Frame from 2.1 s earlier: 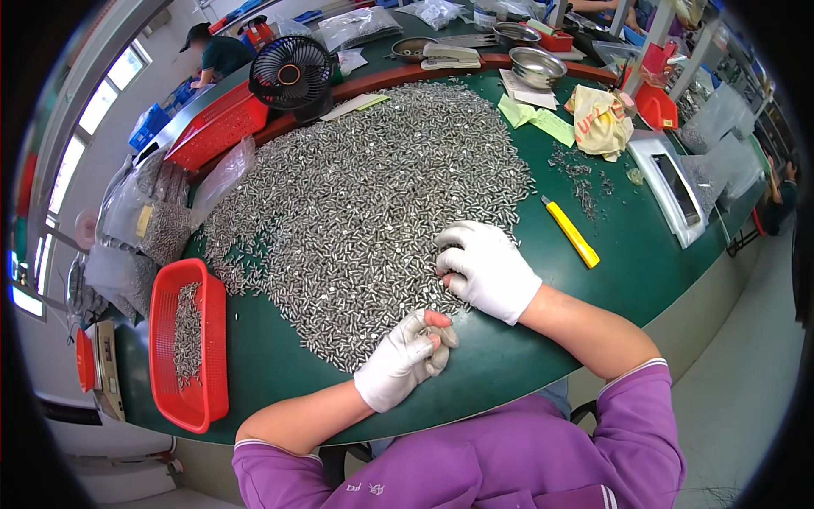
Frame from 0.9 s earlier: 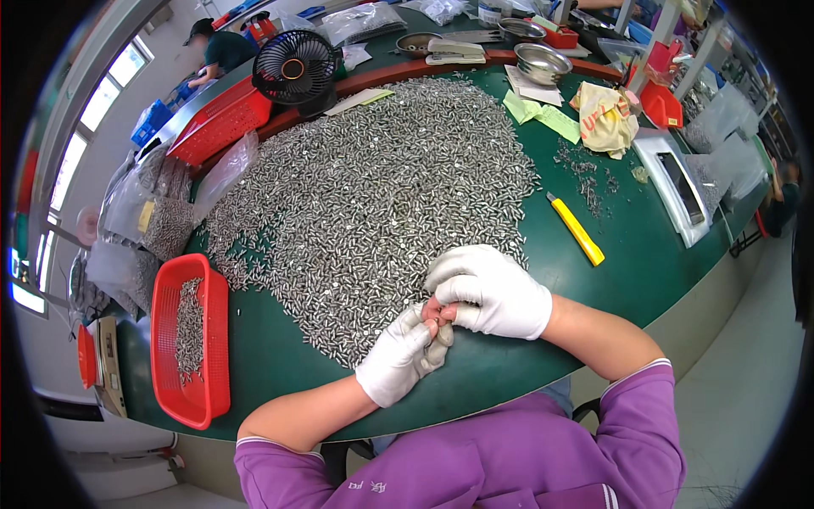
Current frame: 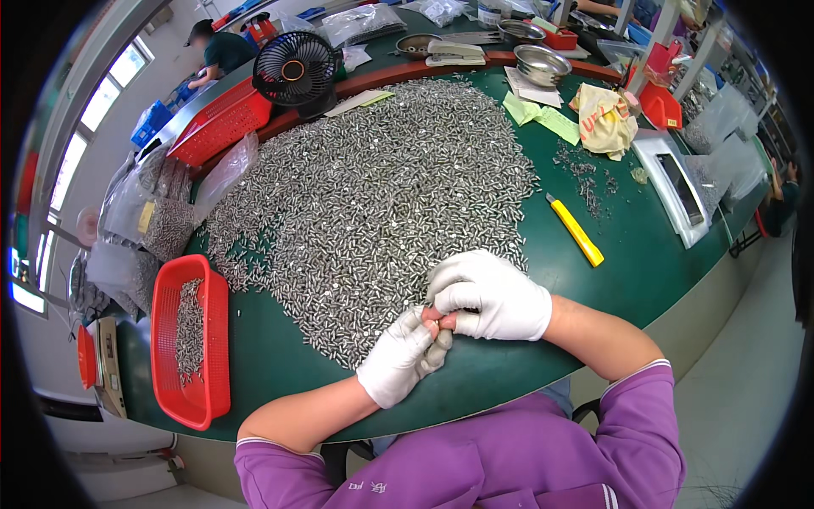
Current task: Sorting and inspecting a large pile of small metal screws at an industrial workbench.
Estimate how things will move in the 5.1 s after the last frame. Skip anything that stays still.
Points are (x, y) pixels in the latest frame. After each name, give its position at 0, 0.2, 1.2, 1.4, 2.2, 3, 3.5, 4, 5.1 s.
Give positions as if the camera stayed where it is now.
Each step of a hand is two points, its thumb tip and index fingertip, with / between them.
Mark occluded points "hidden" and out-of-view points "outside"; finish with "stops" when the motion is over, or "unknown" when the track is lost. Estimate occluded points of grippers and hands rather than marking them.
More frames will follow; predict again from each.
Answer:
yellow utility knife: (576, 230) (576, 230) (576, 230) (573, 229) (530, 377) (496, 372) (496, 370) (580, 291) (560, 221)
small metal screw: (436, 319) (433, 318) hidden hidden (473, 361) (472, 362) (473, 363) hidden hidden
left hand: (429, 322)/(443, 319) (423, 316)/(439, 313) (463, 366)/(456, 357) (465, 370)/(456, 363) (470, 366)/(464, 361) (469, 367)/(459, 366) (465, 368)/(459, 366) (464, 365)/(456, 362) (376, 273)/(385, 269)
right hand: (445, 326)/(446, 311) (445, 322)/(446, 308) (577, 229)/(584, 213) (566, 240)/(578, 229) (535, 399)/(533, 362) (519, 411)/(503, 374) (522, 409)/(503, 374) (582, 321)/(581, 275) (447, 253)/(448, 245)

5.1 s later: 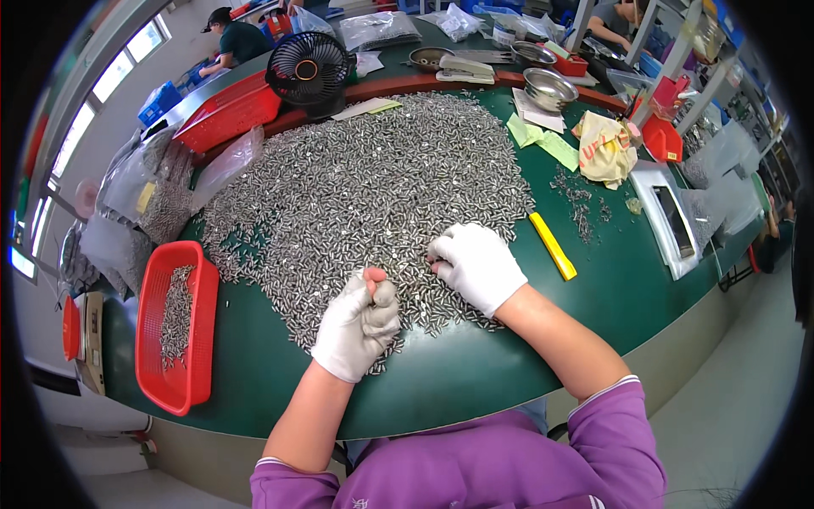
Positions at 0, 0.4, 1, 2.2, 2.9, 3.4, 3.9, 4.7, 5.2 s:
left hand: (366, 279)/(375, 276) (398, 297)/(403, 292) (406, 297)/(419, 297) (409, 301)/(420, 298) (410, 294)/(421, 301) (407, 298)/(418, 291) (415, 297)/(418, 297) (404, 291)/(416, 300) (414, 299)/(425, 296)
right hand: (437, 266)/(439, 258) (429, 279)/(431, 268) (420, 299)/(415, 287) (433, 292)/(435, 280) (446, 268)/(444, 256) (442, 268)/(440, 259) (427, 302)/(408, 272) (441, 270)/(444, 263) (425, 301)/(419, 291)

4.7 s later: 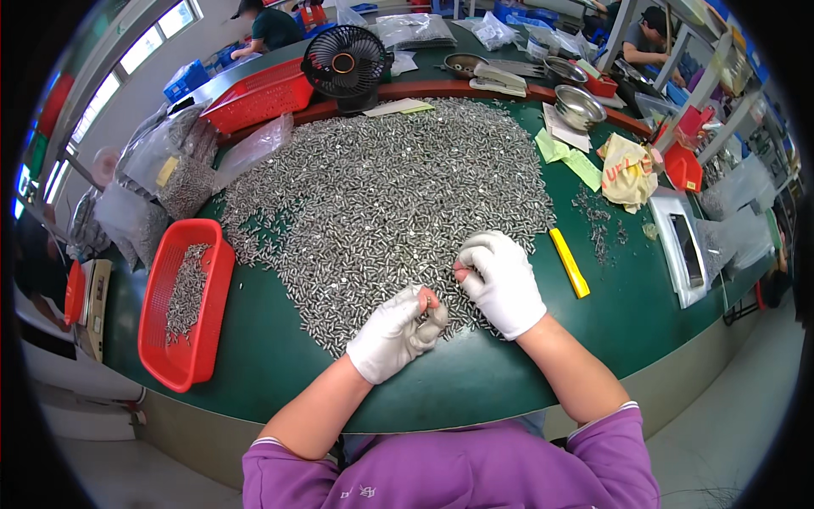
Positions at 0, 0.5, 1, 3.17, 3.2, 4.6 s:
left hand: (424, 292)/(434, 301) (433, 301)/(443, 299) (419, 290)/(430, 303) (431, 307)/(424, 305) (432, 307)/(423, 305) (429, 300)/(425, 303)
right hand: (460, 275)/(464, 268) (443, 304)/(438, 293) (462, 275)/(468, 271) (441, 308)/(453, 300) (441, 307)/(453, 299) (443, 304)/(445, 296)

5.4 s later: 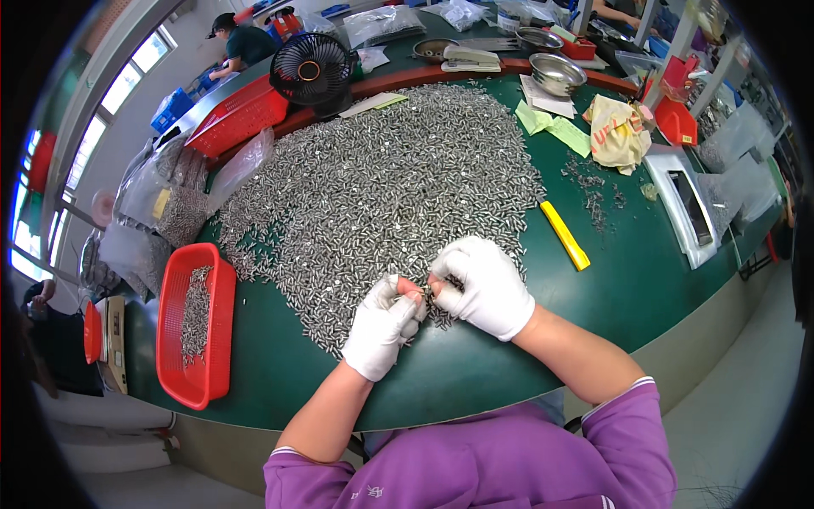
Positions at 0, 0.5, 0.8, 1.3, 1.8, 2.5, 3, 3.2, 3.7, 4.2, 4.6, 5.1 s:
yellow utility knife: (565, 235) (565, 235) (565, 235) (565, 235) (565, 235) (566, 226) (567, 220) (583, 234) (496, 386) (473, 385) stops
small metal screw: hidden hidden hidden (421, 289) (417, 292) hidden hidden hidden (442, 359) stops
left hand: (418, 293)/(414, 297) (414, 290)/(411, 297) (412, 288)/(416, 298) (416, 294)/(419, 296) (414, 291)/(419, 298) (443, 324)/(442, 320) (446, 357)/(439, 351) (440, 360)/(435, 354) (438, 374)/(433, 369) stops
right hand: (437, 285)/(442, 278) (432, 296)/(434, 282) (431, 293)/(433, 281) (429, 290)/(433, 282) (445, 265)/(451, 259) (525, 199)/(528, 190) (570, 234)/(579, 224) (584, 259)/(586, 247) (516, 411)/(506, 374) (497, 414)/(481, 378) stops

